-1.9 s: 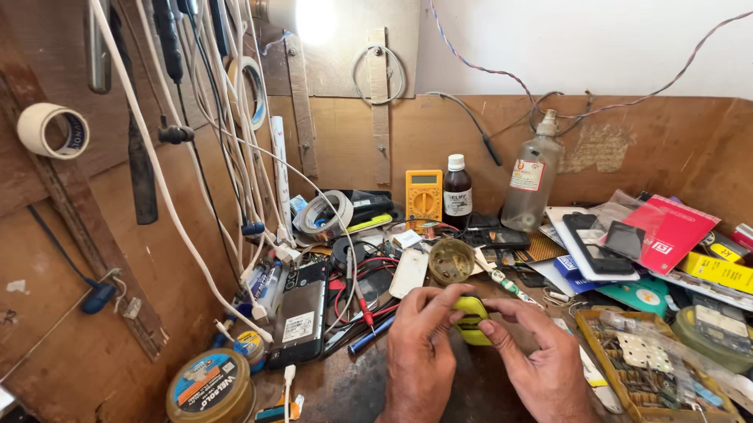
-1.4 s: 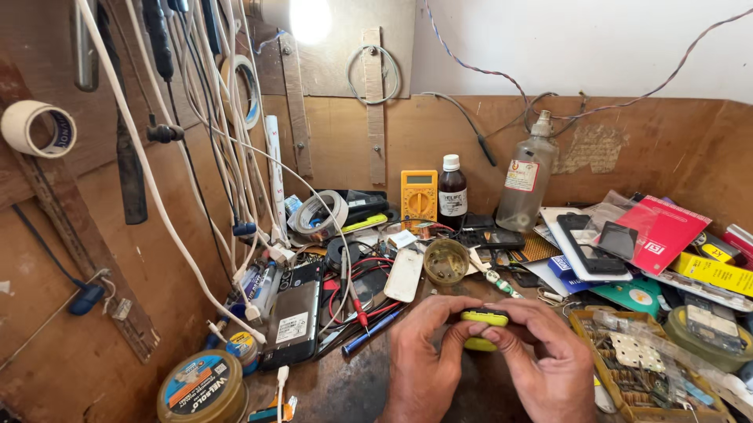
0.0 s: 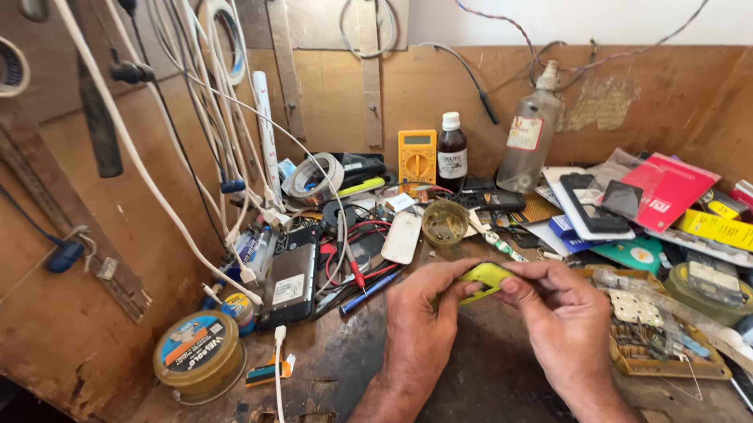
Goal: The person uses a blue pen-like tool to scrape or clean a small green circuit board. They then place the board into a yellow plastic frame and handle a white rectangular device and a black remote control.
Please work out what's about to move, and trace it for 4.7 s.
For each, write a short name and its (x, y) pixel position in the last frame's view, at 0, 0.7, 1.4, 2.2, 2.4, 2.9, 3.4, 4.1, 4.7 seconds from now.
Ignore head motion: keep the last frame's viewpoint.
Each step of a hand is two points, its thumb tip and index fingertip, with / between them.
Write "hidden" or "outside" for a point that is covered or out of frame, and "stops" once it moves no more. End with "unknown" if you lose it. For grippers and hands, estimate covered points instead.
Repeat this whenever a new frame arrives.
yellow-green phone body: (484, 281) (472, 299) (466, 277) (471, 283) (467, 278) (467, 274) (466, 281) stops
left hand: (467, 284)/(474, 260) (449, 300)/(465, 288) (442, 288)/(454, 273) (443, 291)/(459, 272) (440, 288)/(454, 274) (451, 278)/(455, 265) (447, 280)/(454, 268) (465, 275)/(461, 264) (471, 273)/(463, 260)
right hand: (508, 283)/(505, 271) (473, 308)/(476, 293) (478, 278)/(491, 275) (471, 294)/(488, 284) (474, 282)/(485, 273) (475, 284)/(479, 265) (476, 290)/(478, 276) (473, 287)/(476, 281) (471, 288)/(475, 266)

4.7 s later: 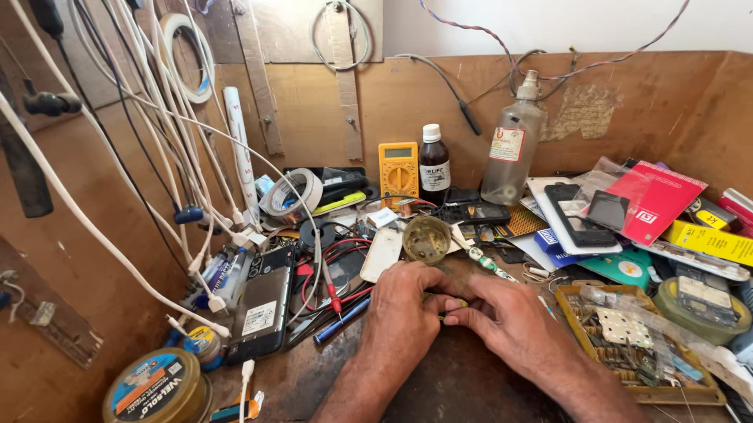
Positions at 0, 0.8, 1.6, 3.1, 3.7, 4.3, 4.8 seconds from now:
yellow-green phone body: (452, 309) (451, 297) (447, 296) (427, 296) (433, 293) (430, 296) (438, 302)
left hand: (453, 300)/(444, 287) (434, 292)/(436, 281) (437, 299)/(442, 277) (409, 296)/(406, 275) (420, 301)/(409, 272) (418, 308)/(411, 268) (414, 311)/(423, 288)
right hand: (453, 316)/(457, 292) (442, 308)/(455, 290) (456, 308)/(471, 300) (427, 302)/(427, 281) (445, 297)/(444, 281) (449, 304)/(444, 280) (447, 310)/(451, 290)

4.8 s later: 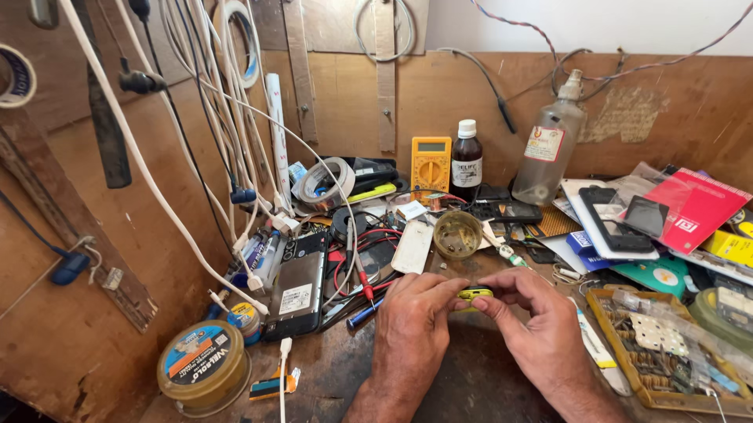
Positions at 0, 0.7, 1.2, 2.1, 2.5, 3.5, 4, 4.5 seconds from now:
yellow-green phone body: (473, 295) (468, 302) (462, 298) (467, 302) (465, 307) (452, 306) (483, 297) (468, 295)
white phone back cover: (412, 247) (412, 247) (412, 247) (412, 247) (412, 247) (408, 244) (497, 259) (508, 273)
left hand: (450, 302)/(461, 280) (450, 304)/(463, 287) (438, 296)/(441, 276) (432, 306)/(448, 286) (433, 307)/(445, 292) (410, 269)/(402, 263) (477, 307)/(482, 282) (477, 316)/(493, 294)
right hand: (481, 303)/(486, 284) (469, 315)/(474, 289) (485, 306)/(495, 287) (481, 306)/(488, 284) (481, 308)/(490, 296) (481, 298)/(493, 287) (501, 284)/(513, 257) (519, 282)/(529, 257)

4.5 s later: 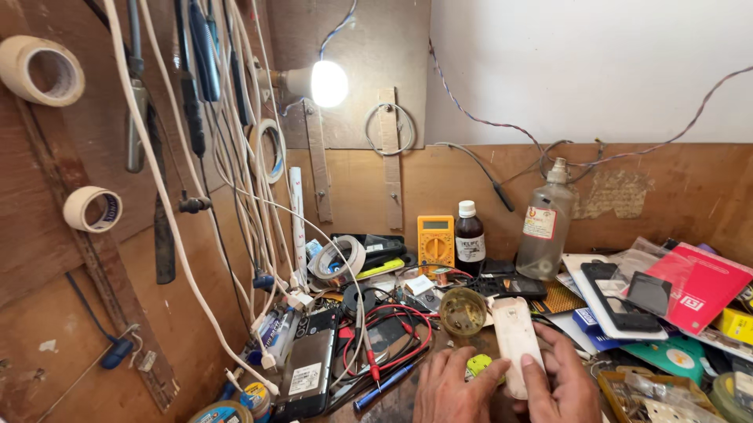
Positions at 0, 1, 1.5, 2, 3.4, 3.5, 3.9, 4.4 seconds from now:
yellow-green phone body: (478, 368) (457, 358) (449, 354) (465, 362) (527, 312) (561, 299) hidden hidden
white phone back cover: (518, 344) (514, 338) (469, 356) (468, 359) (531, 309) (565, 296) (603, 270) (631, 288)
left hand: (488, 390)/(502, 367) (463, 346)/(457, 334) (448, 350)/(442, 325) (469, 358)/(454, 318) (522, 337)/(526, 296) (562, 309)/(569, 283) (608, 281)/(586, 264) (595, 296)/(589, 275)
right hand: (526, 355)/(536, 329) (528, 347)/(528, 324) (466, 381)/(471, 341) (484, 363)/(475, 336) (503, 355)/(519, 350) (493, 366)/(510, 356) (498, 367)/(512, 358) (502, 357)/(512, 352)

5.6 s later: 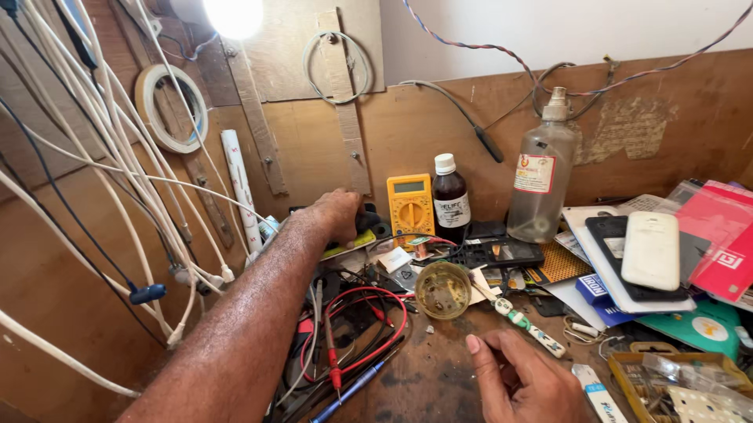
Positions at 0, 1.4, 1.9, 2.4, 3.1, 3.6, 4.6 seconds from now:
black keypad phone: (362, 219) (444, 369) (445, 365) (436, 365) (321, 245) (328, 215) (345, 220)
left hand: (348, 245)/(359, 216) (408, 324)/(411, 308) (404, 324)/(413, 301) (446, 349)/(415, 307) (295, 243)/(296, 249) (313, 212)/(304, 198) (318, 229)/(346, 207)
right hand: (470, 336)/(482, 345) (481, 351)/(471, 352) (471, 368)/(474, 349) (464, 383)/(465, 356) (481, 347)/(499, 328) (476, 343)/(489, 334) (471, 346)/(483, 356)

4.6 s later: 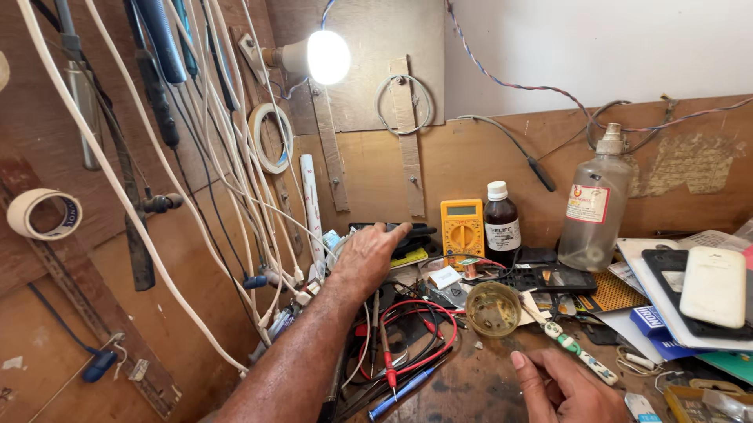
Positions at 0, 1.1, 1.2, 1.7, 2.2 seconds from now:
black keypad phone: (406, 236) (410, 239) (410, 239) (412, 243) (419, 247)
left hand: (382, 243)/(407, 225) (406, 269)/(404, 240) (403, 273)/(406, 246) (398, 261)/(398, 236) (513, 335)/(512, 311)
right hand: (516, 353)/(526, 364) (510, 353)/(521, 362) (511, 352)/(521, 360) (508, 350)/(521, 354) (527, 346)/(528, 335)

